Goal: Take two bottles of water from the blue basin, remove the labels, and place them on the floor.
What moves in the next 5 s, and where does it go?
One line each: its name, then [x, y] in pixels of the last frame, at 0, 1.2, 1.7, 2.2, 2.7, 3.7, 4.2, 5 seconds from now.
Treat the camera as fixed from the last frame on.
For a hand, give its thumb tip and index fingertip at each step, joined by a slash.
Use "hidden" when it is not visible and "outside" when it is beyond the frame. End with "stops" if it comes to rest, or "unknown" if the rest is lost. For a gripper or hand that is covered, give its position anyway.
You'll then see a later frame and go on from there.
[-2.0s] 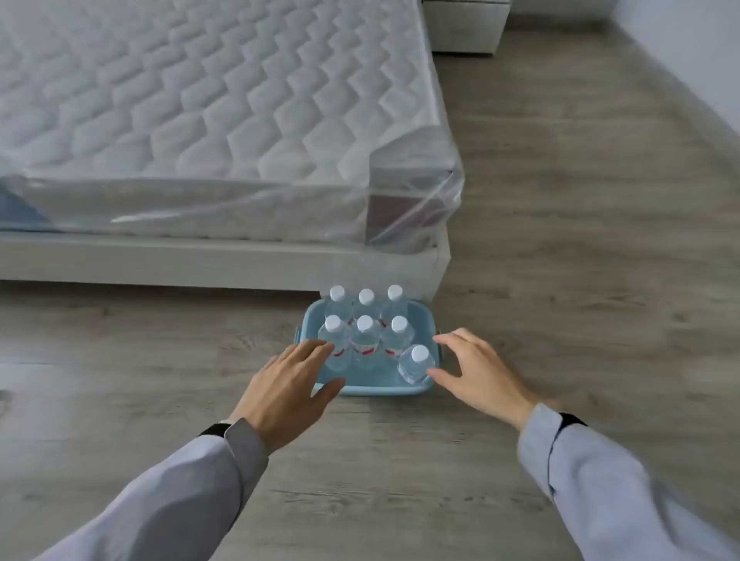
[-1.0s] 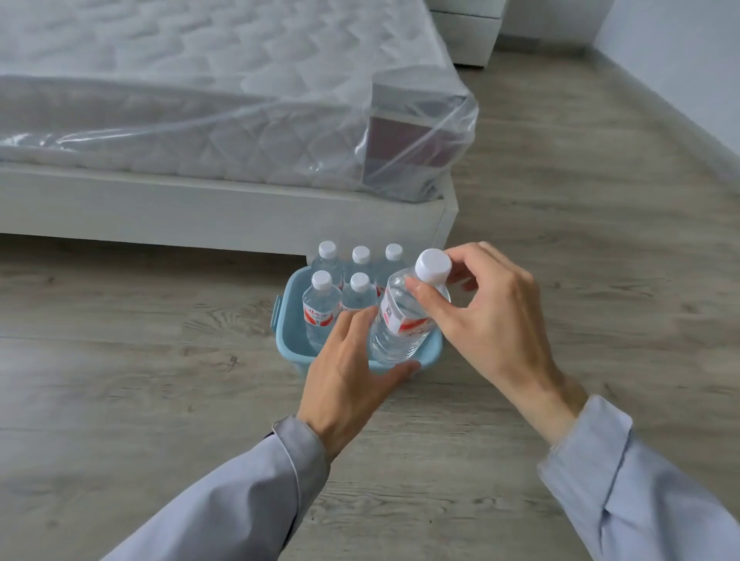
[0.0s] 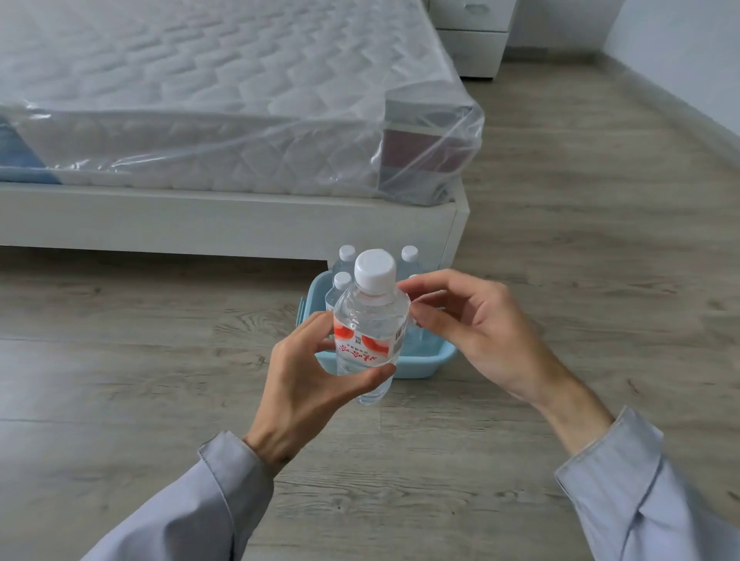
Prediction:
clear water bottle with white cap: [371, 327] [366, 340] [319, 356] [300, 386] [287, 389] [276, 402] [267, 393] [267, 393]
clear water bottle with white cap: [412, 305] [412, 305] [412, 305] [412, 305] [412, 305] [408, 310] [415, 306] [390, 312]
red and white bottle label: [368, 341] [395, 262] [503, 285] [458, 368] [444, 396] [414, 403] stops
red and white bottle label: [410, 317] [410, 317] [410, 317] [410, 317] [410, 317] [405, 316] [411, 309] [384, 326]
left hand: [390, 362]/[369, 321] [383, 379]/[356, 338] [345, 385]/[315, 355] [324, 412]/[296, 388] [310, 409]/[282, 393] [294, 437]/[261, 417] [364, 426]/[354, 411] [404, 367]/[375, 320]
right hand: [413, 308]/[399, 287] [425, 243]/[414, 232] [534, 268]/[529, 259] [493, 365]/[491, 360] [467, 402]/[461, 388] [406, 291]/[417, 275] [421, 283]/[430, 269] [386, 257]/[403, 243]

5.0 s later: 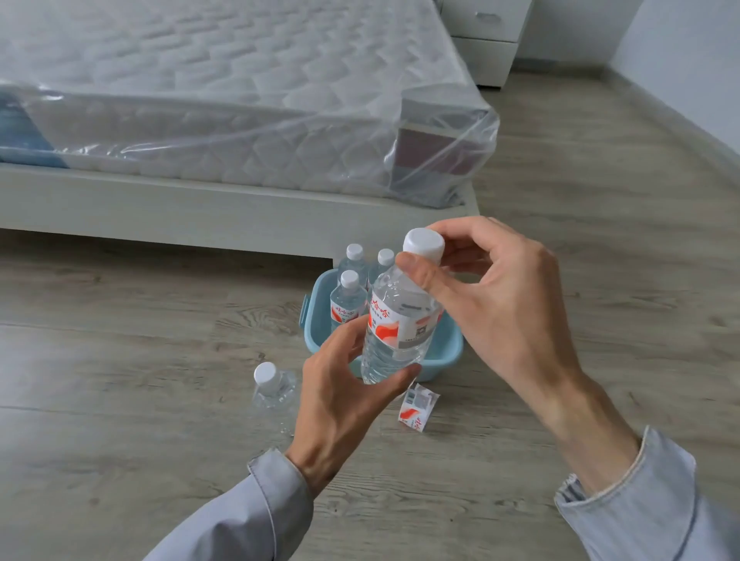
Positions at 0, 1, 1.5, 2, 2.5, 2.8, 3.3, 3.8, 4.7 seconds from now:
clear water bottle with white cap: [276, 396] [276, 396] [276, 396] [276, 396] [276, 396] [276, 396] [276, 396] [276, 396] [275, 379]
clear water bottle with white cap: [404, 310] [390, 312] [375, 322] [391, 345] [351, 347] [352, 370] [363, 377] [360, 377] [359, 392]
red and white bottle label: [400, 324] [384, 313] [378, 314] [467, 244] [521, 361] [461, 396] [463, 412] stops
left hand: [414, 368]/[386, 318] [404, 364]/[375, 316] [389, 370]/[362, 330] [401, 396]/[378, 351] [367, 397]/[340, 359] [368, 416]/[345, 382] [377, 419]/[355, 384] [381, 416]/[350, 387] [291, 417]/[277, 372]
right hand: [407, 252]/[423, 240] [436, 282]/[434, 278] [394, 286]/[399, 290] [496, 212]/[491, 217] [526, 338]/[525, 342] [484, 379]/[480, 381] [409, 401]/[417, 371] [350, 409]/[372, 378] [350, 431]/[373, 381]

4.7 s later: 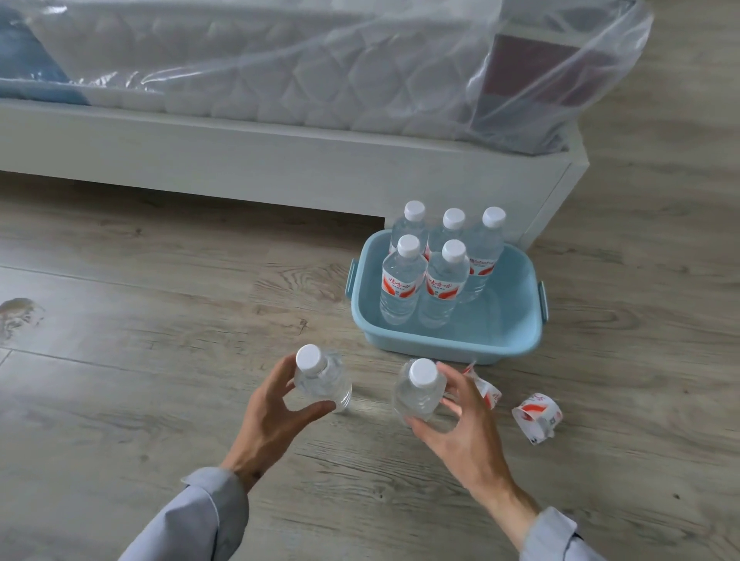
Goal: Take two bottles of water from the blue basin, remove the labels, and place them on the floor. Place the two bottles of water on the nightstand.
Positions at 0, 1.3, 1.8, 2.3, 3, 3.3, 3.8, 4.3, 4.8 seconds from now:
clear water bottle with white cap: [321, 378] hidden hidden hidden hidden hidden outside outside outside
clear water bottle with white cap: [420, 390] hidden hidden hidden hidden hidden outside outside outside

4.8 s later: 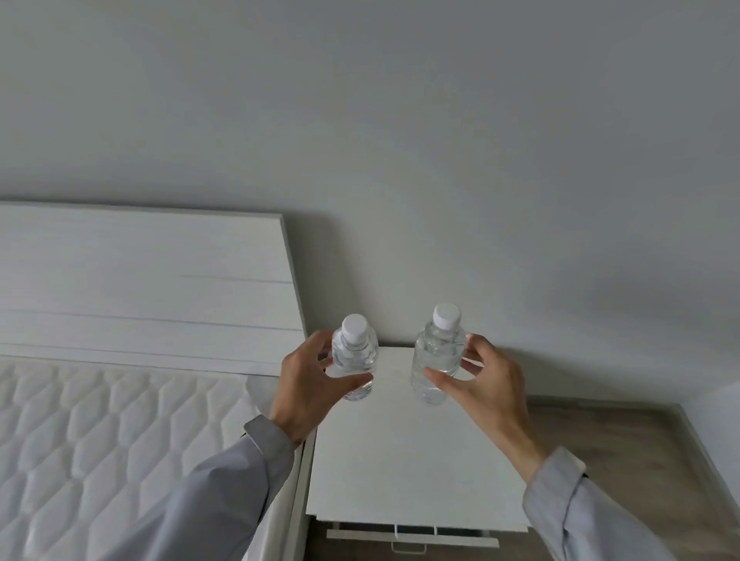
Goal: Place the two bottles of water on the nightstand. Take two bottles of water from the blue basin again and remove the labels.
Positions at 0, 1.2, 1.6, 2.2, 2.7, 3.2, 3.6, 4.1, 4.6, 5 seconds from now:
clear water bottle with white cap: [355, 356] [381, 351] [381, 352] [382, 351] [382, 351] [385, 358] stops
clear water bottle with white cap: [438, 353] [409, 352] [410, 353] [410, 352] [410, 352] stops
left hand: [370, 380]/[351, 343] [390, 367]/[380, 341] [386, 367]/[378, 340] [388, 365]/[379, 336] [387, 365]/[378, 338] [375, 357]/[359, 322] [309, 329]/[281, 258] unknown
right hand: [423, 376]/[444, 348] [407, 370]/[411, 344] [405, 367]/[412, 341] [405, 368]/[412, 342] [404, 368]/[413, 342] [407, 361]/[429, 324] [393, 326]/[408, 248] unknown

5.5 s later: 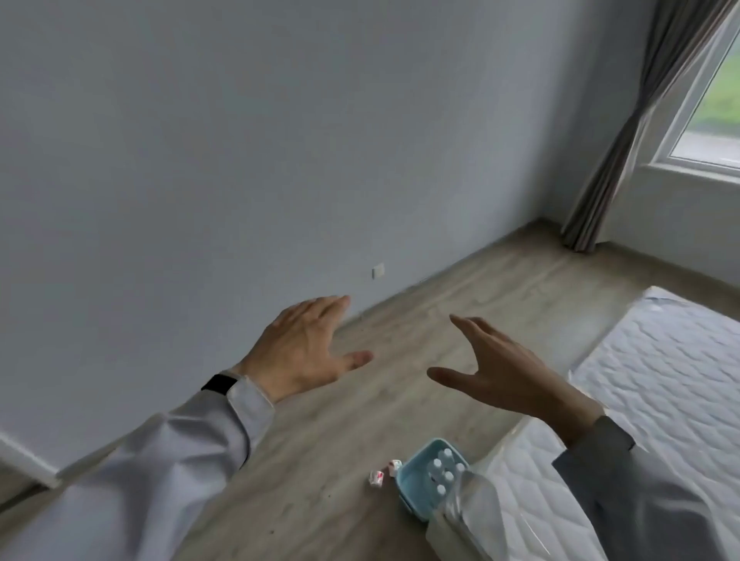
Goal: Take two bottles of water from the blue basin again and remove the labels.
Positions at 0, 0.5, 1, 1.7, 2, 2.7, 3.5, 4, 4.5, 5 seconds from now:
clear water bottle with white cap: [435, 470] [435, 470] [435, 470] [435, 470] [435, 470] [447, 469] [446, 444] [449, 445] [442, 451] [437, 441]
red and white bottle label: hidden hidden hidden hidden hidden [436, 449] [435, 419] [438, 418] [431, 421] [426, 412]
left hand: [371, 349]/[347, 289] [324, 238]/[329, 212] [409, 209]/[427, 195] [457, 313]/[488, 323] [442, 370]/[466, 380] [440, 455]/[447, 456] [439, 421]/[446, 421] [431, 413]/[450, 423] [425, 421]/[436, 429] [422, 410]/[426, 419]
right hand: [426, 368]/[449, 307] [348, 248]/[390, 236] [422, 232]/[462, 233] [437, 333]/[451, 360] [421, 385]/[431, 407] [421, 454]/[431, 472] [432, 419]/[439, 430] [432, 410]/[440, 422] [422, 409]/[434, 423] [421, 408]/[436, 415]

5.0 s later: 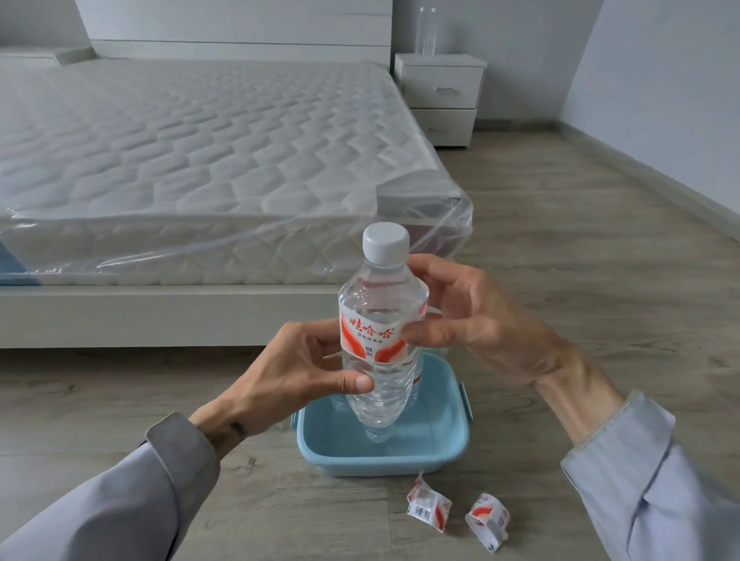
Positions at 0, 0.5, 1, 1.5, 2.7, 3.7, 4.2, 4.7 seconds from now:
clear water bottle with white cap: [382, 329] [377, 350] [374, 363] [370, 362] [348, 327] [365, 366] [314, 428] [309, 497]
red and white bottle label: [378, 337] [379, 355] [375, 372] [370, 369] [350, 329] [444, 224] [474, 369] [456, 481]
left hand: [369, 378]/[385, 343] [370, 395]/[388, 363] [363, 407]/[378, 377] [361, 402]/[375, 374] [351, 378]/[361, 345] [356, 415]/[349, 365] [328, 484]/[306, 430] [324, 548]/[303, 507]
right hand: [401, 331]/[379, 273] [408, 350]/[379, 285] [392, 307]/[377, 292] [390, 305]/[383, 299] [408, 299]/[404, 302] [497, 247]/[501, 258] [492, 384]/[506, 396] [484, 522]/[497, 531]

